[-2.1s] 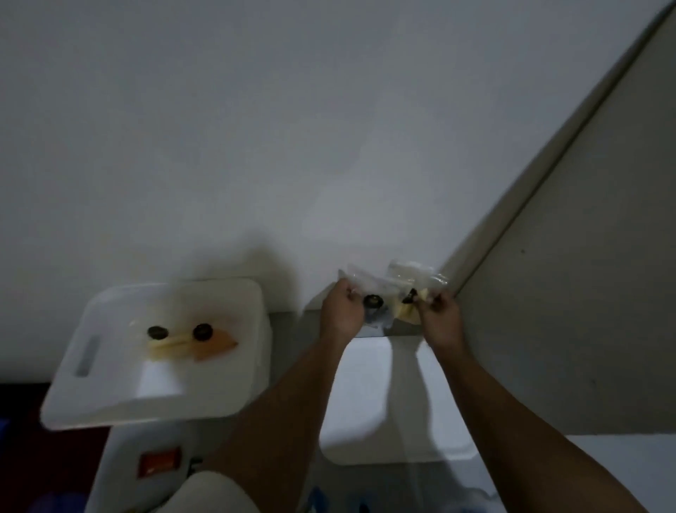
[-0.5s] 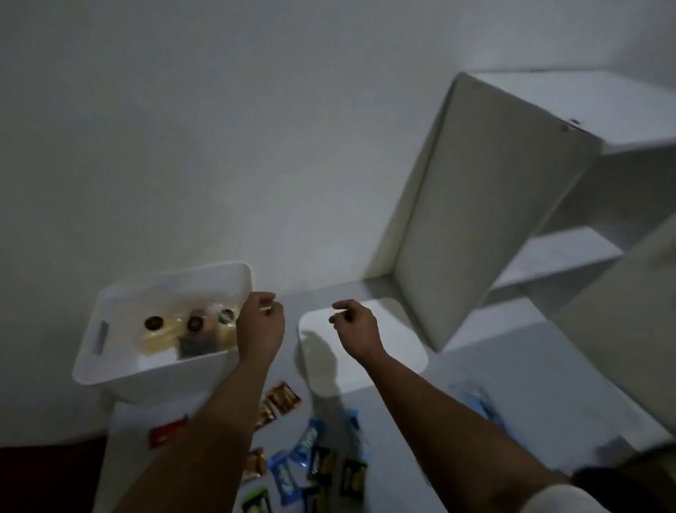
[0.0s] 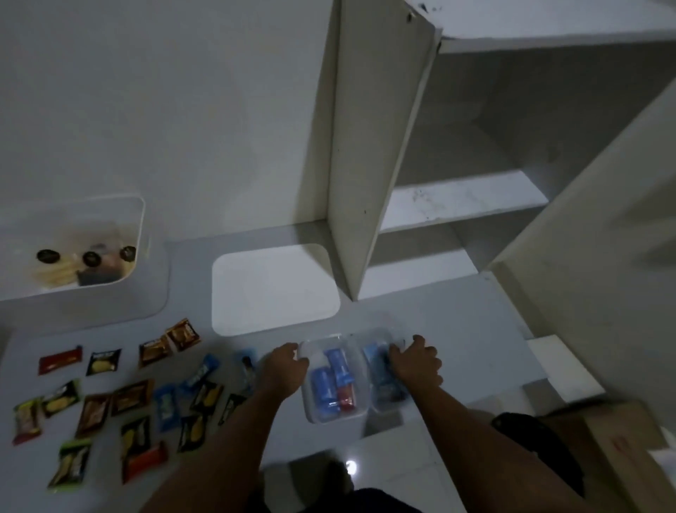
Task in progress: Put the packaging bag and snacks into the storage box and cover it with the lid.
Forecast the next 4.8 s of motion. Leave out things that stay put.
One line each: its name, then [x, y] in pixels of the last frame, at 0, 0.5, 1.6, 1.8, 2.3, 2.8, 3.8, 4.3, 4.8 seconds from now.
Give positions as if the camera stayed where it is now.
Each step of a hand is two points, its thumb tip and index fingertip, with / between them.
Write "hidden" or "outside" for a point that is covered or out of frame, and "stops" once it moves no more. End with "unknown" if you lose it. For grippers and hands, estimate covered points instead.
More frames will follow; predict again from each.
clear container of light blue packets: [382, 368] [387, 338] [144, 255] [45, 227] [57, 248] [72, 249] [97, 267] stops
clear container of blue and red packets: [332, 380] [334, 381] [176, 290] [87, 271] [87, 282] [94, 287] hidden hidden hidden
bunch of green, black and brown snack packets: [61, 423] [61, 423] [61, 423] [61, 423] [61, 423] [61, 423] [87, 425] [109, 419] [129, 417]
left hand: [306, 361]/[296, 352] [315, 359]/[315, 375] [140, 240]/[129, 241] [42, 212]/[56, 227] [67, 261]/[74, 262] [81, 270]/[85, 263] [105, 493]/[82, 415] [131, 465]/[111, 400] [145, 440]/[139, 408]
right hand: [392, 347]/[412, 344] [406, 338]/[400, 342] [172, 231]/[204, 214] [72, 216]/[126, 183] [75, 258]/[123, 218] [87, 270]/[130, 228] [175, 458]/[211, 366] [152, 453]/[170, 385] [157, 438]/[160, 393]

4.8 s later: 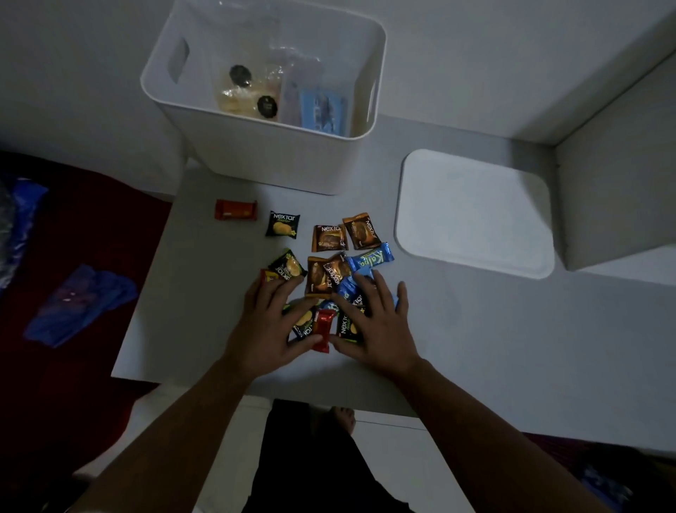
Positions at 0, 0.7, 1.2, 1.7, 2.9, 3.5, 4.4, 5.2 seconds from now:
bunch of green, black and brown snack packets: [287, 296] [288, 294] [291, 299] [293, 302] [257, 170] [222, 105] stops
bunch of blue and black snack packets: [353, 310] [354, 313] [356, 312] [354, 311] [362, 163] [244, 106] stops
bunch of black, red and brown snack packets: [282, 224] [282, 224] [282, 224] [282, 224] [282, 224] [282, 224] [287, 229] [301, 251]
left hand: [320, 334]/[311, 295] [325, 346]/[305, 290] [307, 320]/[305, 277] [310, 316]/[304, 302] [272, 159]/[267, 164] outside/[205, 24] [299, 266]/[286, 204] [305, 254]/[304, 227]
right hand: [329, 336]/[336, 289] [337, 328]/[349, 303] [339, 330]/[348, 305] [338, 327]/[350, 304] [334, 145]/[349, 160] outside/[261, 21] [308, 288]/[356, 220] [327, 244]/[332, 232]

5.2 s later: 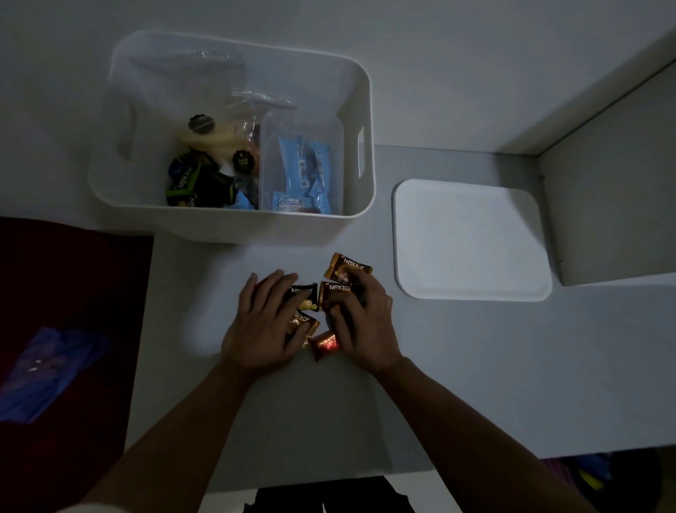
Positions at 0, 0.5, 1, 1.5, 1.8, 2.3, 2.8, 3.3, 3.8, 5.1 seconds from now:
white box lid: [471, 240] [471, 240] [471, 240] [471, 240] [471, 240] [471, 240] [471, 240] [471, 240] [469, 250] [241, 125]
bunch of black, red and brown snack packets: [299, 307] [299, 310] [301, 318] [296, 311] [291, 323] [147, 34] [170, 103] [185, 146] [185, 146] hidden
bunch of brown and red snack packets: [340, 296] [338, 298] [336, 309] [335, 313] [358, 318] [251, 61] [238, 132] [229, 179] [229, 179] hidden
left hand: [309, 322]/[302, 288] [304, 318]/[297, 294] [313, 330]/[300, 295] [302, 322]/[293, 311] [302, 344]/[287, 330] [112, 7]/outside [252, 121]/[250, 130] [460, 224]/[452, 225] [438, 257]/[398, 240] [84, 133]/[76, 96]
right hand: [331, 309]/[334, 292] [327, 318]/[336, 295] [328, 312]/[338, 295] [326, 321]/[330, 306] [342, 335]/[339, 319] [187, 81]/[188, 68] [370, 139]/[361, 131] [526, 250]/[532, 237] [527, 263]/[558, 258] [362, 154]/[369, 136]

